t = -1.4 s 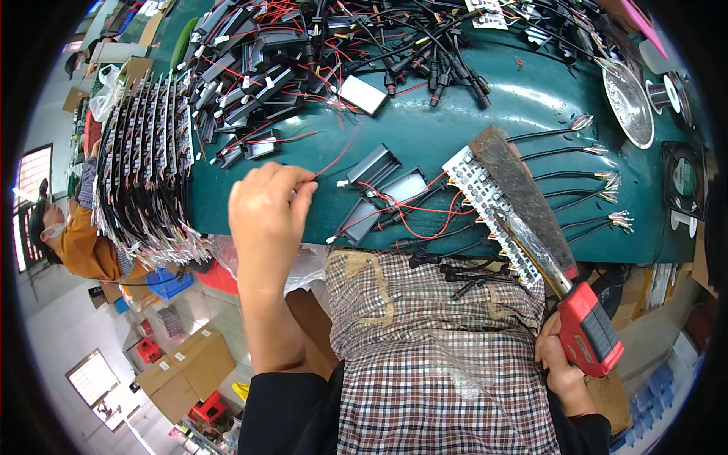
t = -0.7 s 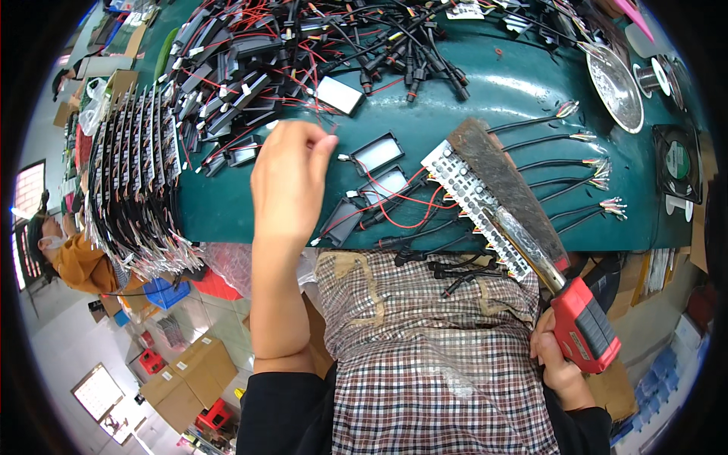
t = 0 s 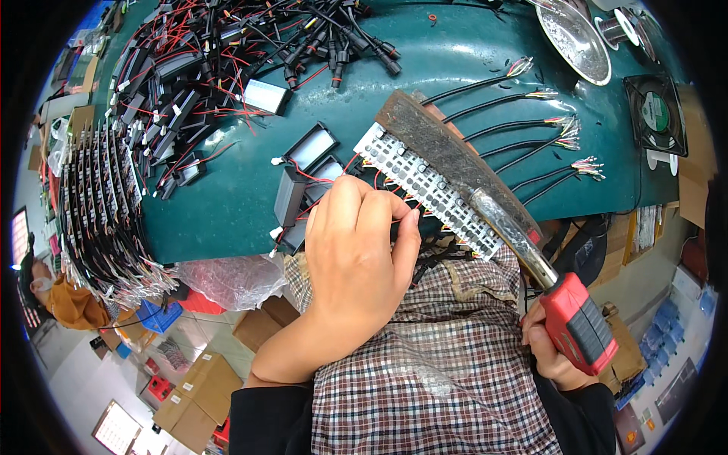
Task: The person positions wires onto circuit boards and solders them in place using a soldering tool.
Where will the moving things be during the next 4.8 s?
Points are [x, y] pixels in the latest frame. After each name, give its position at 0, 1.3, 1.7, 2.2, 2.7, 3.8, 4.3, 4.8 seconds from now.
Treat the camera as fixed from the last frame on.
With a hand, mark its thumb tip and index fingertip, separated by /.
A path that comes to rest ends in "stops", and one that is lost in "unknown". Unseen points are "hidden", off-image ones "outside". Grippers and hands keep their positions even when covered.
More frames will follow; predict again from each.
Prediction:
red soldering gun: [563, 299] [553, 291] [558, 290] [546, 287] [538, 281] [545, 288] [535, 286] [552, 291]
right hand: [523, 337]/[523, 319] [517, 336]/[519, 321] [521, 339]/[523, 319] [515, 336]/[519, 315] [510, 332]/[511, 311] [513, 335]/[514, 314] [510, 334]/[512, 314] [514, 339]/[518, 318]

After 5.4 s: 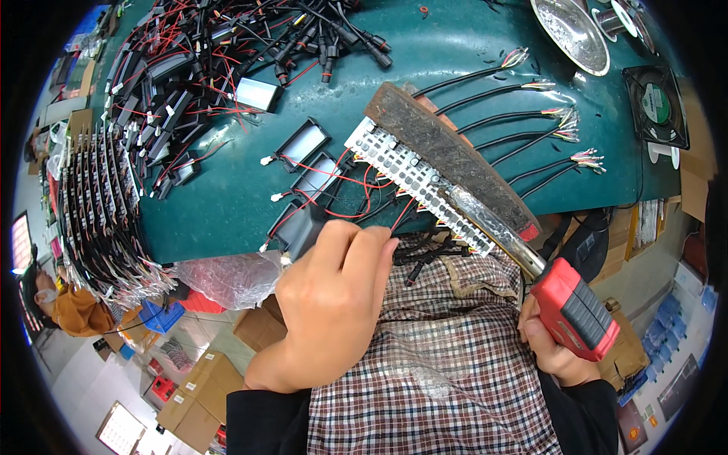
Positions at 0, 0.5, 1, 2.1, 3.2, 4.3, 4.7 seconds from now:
red soldering gun: [556, 282] [558, 277] [565, 265] [560, 292] [537, 287] [549, 294] [542, 292]
small black casing with red wires: [301, 231] [329, 243] [357, 254] stops
left hand: [387, 252]/[383, 240] [366, 234]/[361, 218] [205, 170]/[195, 155] [411, 222]/[407, 218] [415, 215]/[408, 217] [422, 221]/[416, 219] [422, 220]/[417, 219]
right hand: [517, 330]/[519, 311] [520, 325]/[520, 308] [530, 307]/[534, 302] [522, 335]/[524, 320] [511, 335]/[514, 317] [518, 337]/[521, 320] [514, 338]/[517, 315]

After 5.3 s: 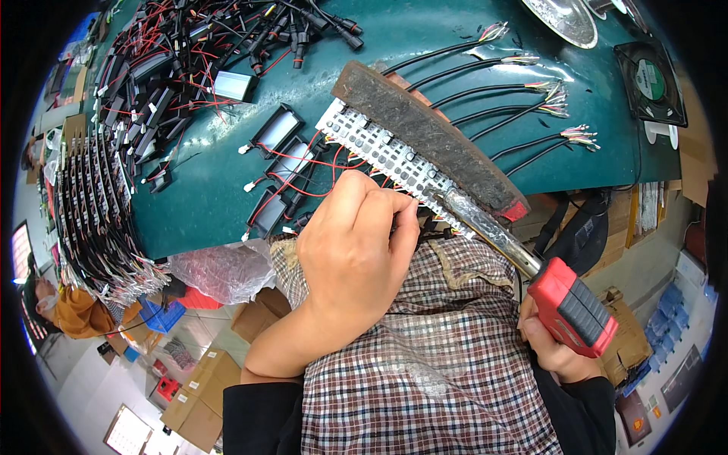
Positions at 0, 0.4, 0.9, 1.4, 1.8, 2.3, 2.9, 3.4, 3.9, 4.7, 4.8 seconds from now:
red soldering gun: [552, 281] [565, 271] [562, 267] [558, 266] [555, 270] [552, 289] [573, 300] [544, 284] [550, 287] stops
small black casing with red wires: [160, 179] [160, 179] [171, 173] [201, 190] [235, 208] [294, 236] stops
left hand: [406, 209]/[398, 209] [406, 206]/[399, 197] [194, 163]/[179, 156] [213, 161]/[207, 159] [280, 179]/[272, 186] [409, 210]/[398, 221] [407, 212]/[397, 219] unknown
right hand: [515, 332]/[520, 314] [529, 316]/[541, 314] [527, 312]/[539, 309] [523, 311]/[535, 309] [520, 317]/[524, 309] [518, 334]/[520, 317] [532, 323]/[544, 305] [513, 332]/[516, 315] stops

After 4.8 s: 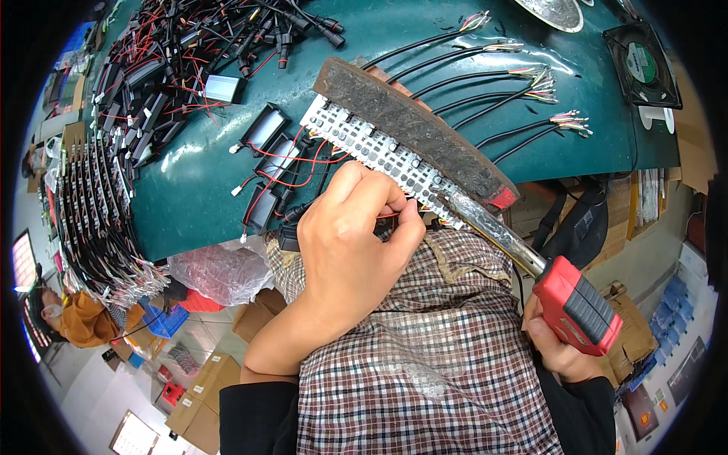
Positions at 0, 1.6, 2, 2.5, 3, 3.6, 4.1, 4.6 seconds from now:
red soldering gun: [557, 280] [551, 282] [554, 279] [559, 274] [559, 268] [557, 263] [554, 270] [558, 288]
small black casing with red wires: hidden hidden hidden hidden [155, 132] [202, 190] [258, 208] [275, 221]
right hand: [521, 328]/[524, 312] [521, 332]/[524, 314] [520, 328]/[521, 309] [525, 316]/[528, 314] [527, 315]/[525, 292] [524, 313]/[527, 294] [521, 313]/[520, 303] [522, 332]/[524, 312]

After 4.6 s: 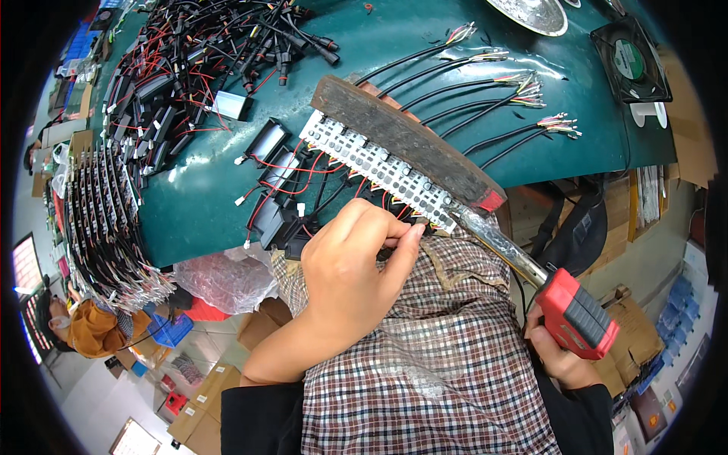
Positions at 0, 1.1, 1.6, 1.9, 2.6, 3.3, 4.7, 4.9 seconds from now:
red soldering gun: [557, 291] [547, 294] [542, 294] [550, 294] [546, 296] [541, 293] [604, 220] [589, 164]
left hand: [409, 225]/[401, 227] [412, 219]/[401, 228] [414, 220]/[402, 228] [413, 220]/[401, 228] [417, 232]/[414, 232] [416, 229]/[409, 230] [410, 237]/[402, 232] [351, 187]/[326, 173]
right hand: [523, 337]/[524, 317] [518, 340]/[522, 325] [518, 340]/[521, 322] [520, 341]/[523, 323] [521, 343]/[524, 325] [520, 340]/[523, 322] [554, 272]/[554, 258] [513, 224]/[535, 194]

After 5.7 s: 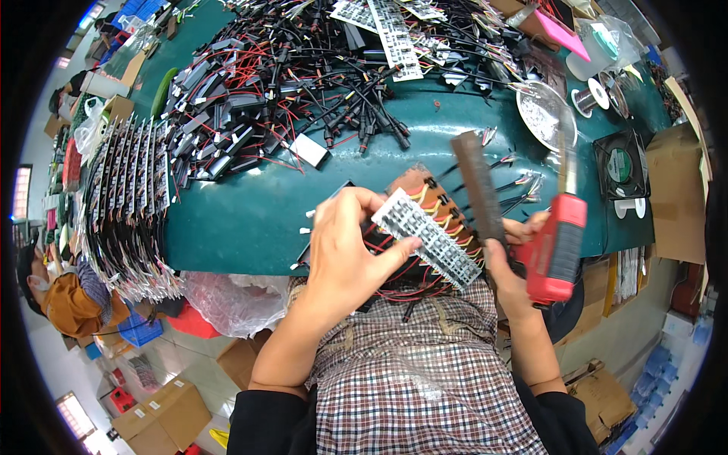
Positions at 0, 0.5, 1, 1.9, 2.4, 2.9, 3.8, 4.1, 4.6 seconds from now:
red soldering gun: [564, 216] [643, 236] [492, 189] [473, 198] [461, 207] [449, 221] [647, 238] [602, 221] [468, 212]
dark flat metal bar: [480, 196] [583, 185] [448, 195] [432, 189] [432, 189] [432, 189] [593, 195] [526, 199] [435, 191]
white circuit board strip with cables: [427, 238] [266, 305] [200, 393] [296, 364] hidden hidden hidden hidden hidden
white circuit board strip with cables: hidden hidden hidden hidden outside outside [403, 219] [423, 227] [411, 219]
left hand: [406, 242]/[374, 208] [201, 268]/[226, 198] [174, 394]/[160, 364] [242, 381]/[240, 386] [269, 68]/[267, 80] outside/[370, 9] [422, 246]/[418, 240] [437, 255]/[433, 262] [430, 269]/[424, 277]
right hand: [484, 243]/[514, 218] [569, 235]/[604, 224] [474, 222]/[496, 203] [457, 227]/[485, 209] [463, 227]/[484, 213] [458, 241]/[475, 219] [581, 230]/[618, 227] [523, 241]/[585, 223] [456, 241]/[484, 217]

